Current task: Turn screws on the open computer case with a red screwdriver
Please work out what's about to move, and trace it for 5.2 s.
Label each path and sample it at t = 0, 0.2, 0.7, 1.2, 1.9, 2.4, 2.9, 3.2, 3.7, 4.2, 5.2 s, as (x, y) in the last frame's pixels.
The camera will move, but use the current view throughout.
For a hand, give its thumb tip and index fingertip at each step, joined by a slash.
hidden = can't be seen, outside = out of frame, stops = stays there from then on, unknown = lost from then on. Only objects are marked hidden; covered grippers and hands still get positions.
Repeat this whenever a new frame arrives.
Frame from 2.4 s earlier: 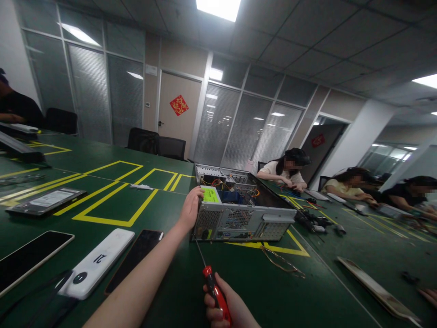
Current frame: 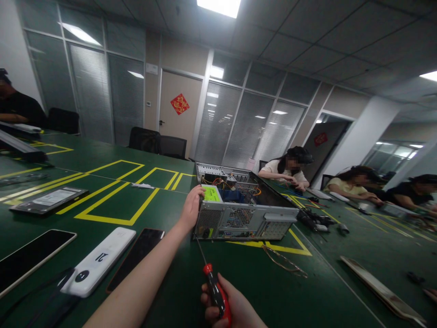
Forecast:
red and black screwdriver: (212, 278) (212, 278) (212, 277) (212, 279) (223, 259) (222, 258) (212, 253) (219, 254) (212, 254) (218, 257) (221, 254)
right hand: (215, 270)/(206, 287) (211, 274)/(207, 294) (211, 275)/(206, 294) (211, 275)/(209, 293) (231, 257)/(217, 267) (229, 255)/(217, 265) (226, 284)/(205, 254) (225, 264)/(215, 276) (230, 296)/(207, 261) (229, 267)/(213, 277) (232, 267)/(216, 269)

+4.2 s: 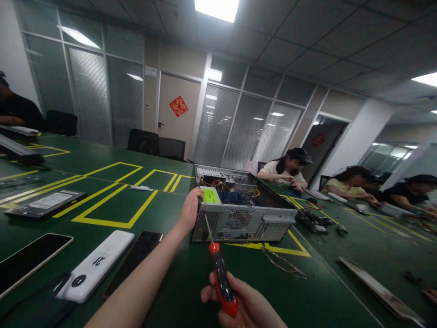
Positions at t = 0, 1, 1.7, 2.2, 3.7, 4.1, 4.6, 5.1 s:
red and black screwdriver: (217, 259) (220, 256) (215, 261) (233, 282) (228, 281) (226, 283) (230, 280) (222, 282)
right hand: (228, 269)/(212, 280) (231, 269)/(214, 271) (230, 287)/(208, 269) (239, 288)/(227, 294) (220, 295)/(227, 292) (236, 284)/(223, 288) (233, 281)/(227, 294) (234, 304)/(220, 283)

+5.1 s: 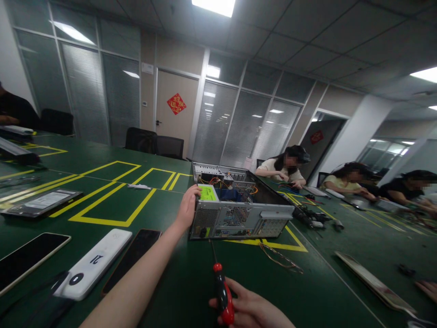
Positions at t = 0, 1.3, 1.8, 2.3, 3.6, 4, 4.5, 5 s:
red and black screwdriver: (220, 278) (218, 265) (216, 259) (216, 259) (217, 256) (221, 254) stops
right hand: (232, 299)/(218, 278) (230, 288)/(212, 272) (225, 277)/(212, 264) (225, 279)/(212, 263) (223, 252)/(211, 264) (226, 251)/(218, 263) (224, 248)/(217, 260) (224, 250)/(215, 261)

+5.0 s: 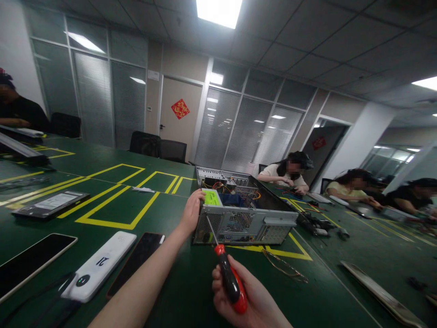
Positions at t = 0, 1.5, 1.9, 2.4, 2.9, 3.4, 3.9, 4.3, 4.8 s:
red and black screwdriver: (223, 260) (226, 258) (235, 276) (232, 285) (232, 285) (230, 285) (231, 283) (232, 282) (227, 284)
right hand: (228, 256)/(218, 267) (230, 252)/(224, 262) (239, 269)/(232, 283) (236, 278)/(230, 290) (232, 275)/(227, 291) (230, 277)/(224, 290) (230, 281)/(225, 286) (235, 277)/(230, 285) (232, 278)/(221, 286)

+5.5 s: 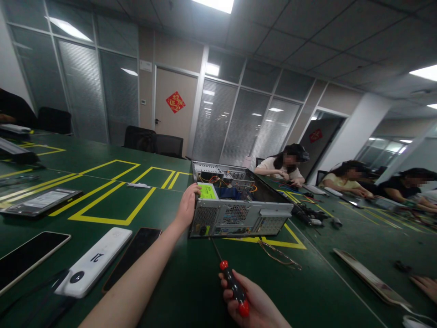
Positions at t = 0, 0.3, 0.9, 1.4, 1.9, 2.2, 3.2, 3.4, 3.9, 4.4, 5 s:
red and black screwdriver: (227, 272) (229, 271) (228, 272) (227, 273) (229, 271) (230, 270) (237, 254) (236, 254) (233, 255) (239, 253) (231, 251)
right hand: (232, 267)/(223, 273) (234, 263)/(227, 272) (233, 265)/(222, 272) (230, 269)/(223, 276) (233, 267)/(225, 273) (234, 264)/(226, 271) (242, 251)/(232, 255) (241, 253)/(231, 255) (237, 253)/(227, 259) (242, 250)/(235, 257) (248, 278)/(227, 247)

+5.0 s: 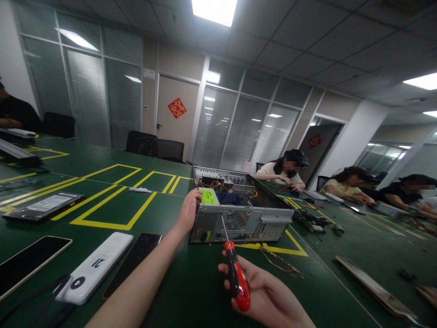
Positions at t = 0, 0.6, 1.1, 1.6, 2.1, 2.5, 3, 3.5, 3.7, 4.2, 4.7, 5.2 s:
red and black screwdriver: (232, 257) (237, 257) (237, 251) (233, 256) (241, 254) (239, 255) (211, 282) (209, 280) (210, 279) (198, 285) (204, 282) (197, 281)
right hand: (249, 285)/(228, 253) (248, 264)/(232, 263) (255, 272)/(231, 257) (255, 273)/(229, 258) (261, 272)/(240, 272) (254, 266)/(234, 265) (221, 299)/(208, 298) (215, 294)/(206, 295) (215, 293)/(205, 293) (207, 326)/(190, 291) (206, 303)/(197, 302) (208, 313)/(192, 294)

